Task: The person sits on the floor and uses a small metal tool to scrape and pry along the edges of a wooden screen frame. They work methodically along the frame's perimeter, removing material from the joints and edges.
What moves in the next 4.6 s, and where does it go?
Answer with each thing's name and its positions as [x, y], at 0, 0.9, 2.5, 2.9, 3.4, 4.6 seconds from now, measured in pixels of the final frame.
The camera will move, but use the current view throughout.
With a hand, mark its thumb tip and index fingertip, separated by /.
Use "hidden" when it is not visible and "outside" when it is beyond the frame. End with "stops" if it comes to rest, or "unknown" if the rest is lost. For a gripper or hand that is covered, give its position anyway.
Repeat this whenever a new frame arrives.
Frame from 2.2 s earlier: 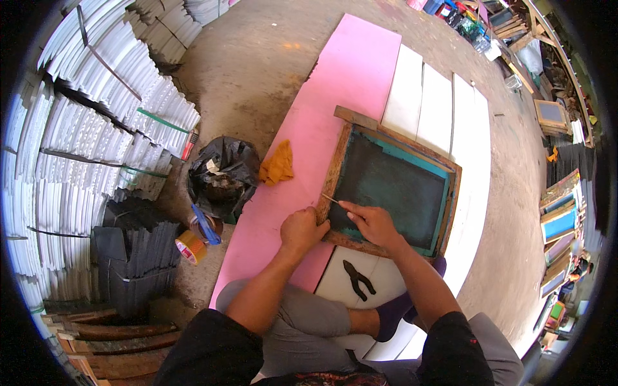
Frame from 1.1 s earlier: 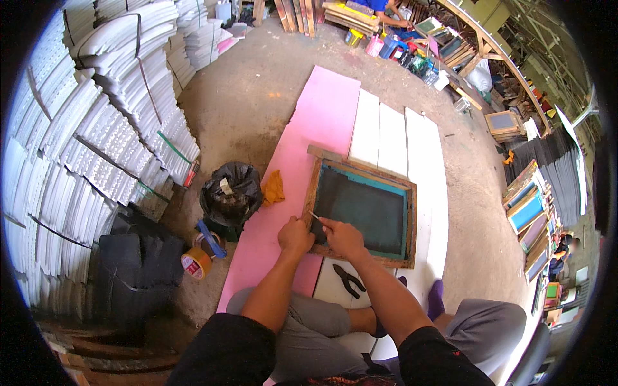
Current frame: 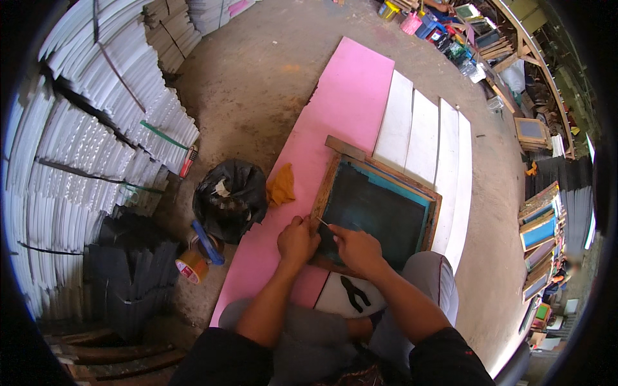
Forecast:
red-handled screwdriver: [328, 226] [325, 218] [327, 222] [323, 221] [325, 222] [331, 212]
right hand: [337, 240]/[332, 227] [331, 232]/[326, 220] [336, 240]/[331, 225] [329, 242]/[325, 219] [331, 239]/[327, 225] [339, 227]/[335, 214]

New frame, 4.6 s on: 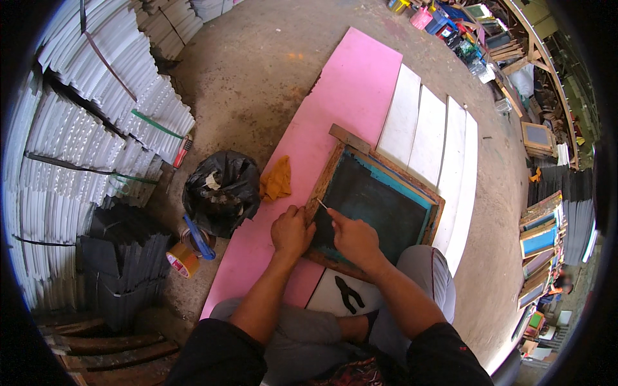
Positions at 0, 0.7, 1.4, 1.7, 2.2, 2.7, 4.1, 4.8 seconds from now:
red-handled screwdriver: [328, 209] [329, 209] [327, 209] [327, 207] [333, 201] [330, 200] [334, 195] [332, 194]
right hand: [336, 226]/[332, 212] [334, 224]/[327, 205] [334, 226]/[330, 213] [335, 219]/[329, 207] [343, 216]/[338, 203] [339, 220]/[333, 199] [342, 208]/[337, 195] [339, 209]/[334, 195]

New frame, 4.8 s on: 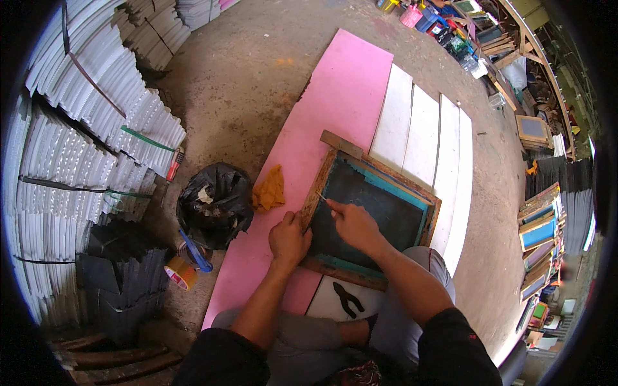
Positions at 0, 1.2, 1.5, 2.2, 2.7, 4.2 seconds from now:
red-handled screwdriver: [326, 201] [333, 195] [331, 195] [329, 195] [332, 196] [337, 187]
right hand: [334, 216]/[329, 202] [340, 211]/[334, 197] [339, 210]/[334, 198] [335, 214]/[330, 196] [339, 210]/[334, 193] [346, 200]/[340, 188]

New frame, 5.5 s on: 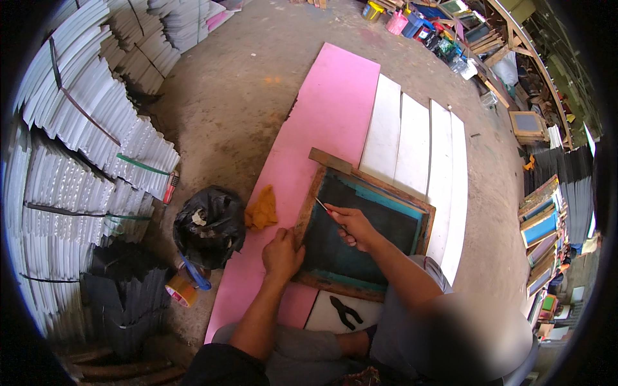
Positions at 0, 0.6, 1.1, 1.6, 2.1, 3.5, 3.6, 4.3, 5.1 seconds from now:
wooden screen frame: [363, 230] [361, 246] [365, 239] [361, 239] [362, 242] [360, 243] stops
red-handled screwdriver: [328, 211] [323, 223] [326, 217] [332, 270] [330, 305] [330, 231] [325, 230] stops
black pliers: [345, 312] [345, 312] [345, 312] [345, 312] [334, 297] hidden hidden hidden hidden
left hand: [303, 248]/[292, 230] [299, 268]/[286, 252] [311, 241]/[295, 223] [304, 241]/[292, 224] [301, 240]/[291, 228] [306, 248]/[290, 229] stops
right hand: [333, 215]/[327, 208] [329, 232]/[324, 218] [333, 230]/[329, 218] [330, 280]/[338, 276] [334, 307]/[343, 297] [333, 240]/[335, 229] [330, 239]/[330, 229] [326, 238]/[325, 226] [332, 238]/[326, 226]

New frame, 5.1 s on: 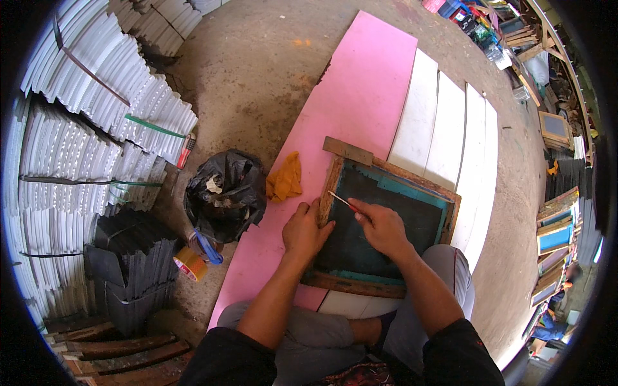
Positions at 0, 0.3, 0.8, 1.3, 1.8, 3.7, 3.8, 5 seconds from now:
red-handled screwdriver: [348, 204] [353, 199] [348, 196] [347, 197] [346, 196] [347, 190] [347, 190] [349, 195]
right hand: [358, 216]/[352, 202] [362, 213]/[357, 199] [359, 213]/[355, 201] [355, 213]/[350, 197] [356, 216]/[348, 194] [358, 205]/[353, 191] [358, 205]/[353, 191] [354, 204]/[348, 189]

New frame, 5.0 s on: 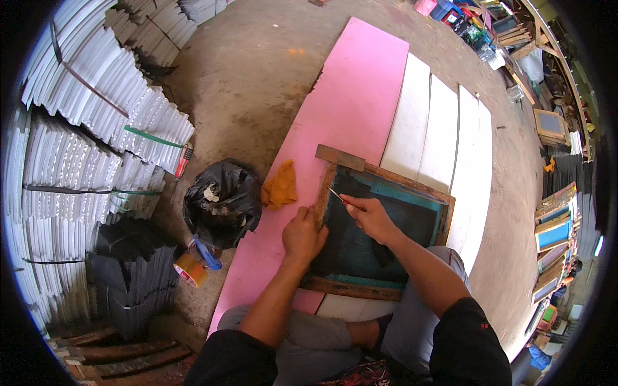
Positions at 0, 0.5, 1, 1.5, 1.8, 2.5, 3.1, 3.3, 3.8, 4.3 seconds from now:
red-handled screwdriver: [343, 201] [345, 194] [344, 189] [344, 189] [344, 188] stops
right hand: [347, 209]/[341, 195] [355, 206]/[350, 194] [353, 200]/[348, 188] stops

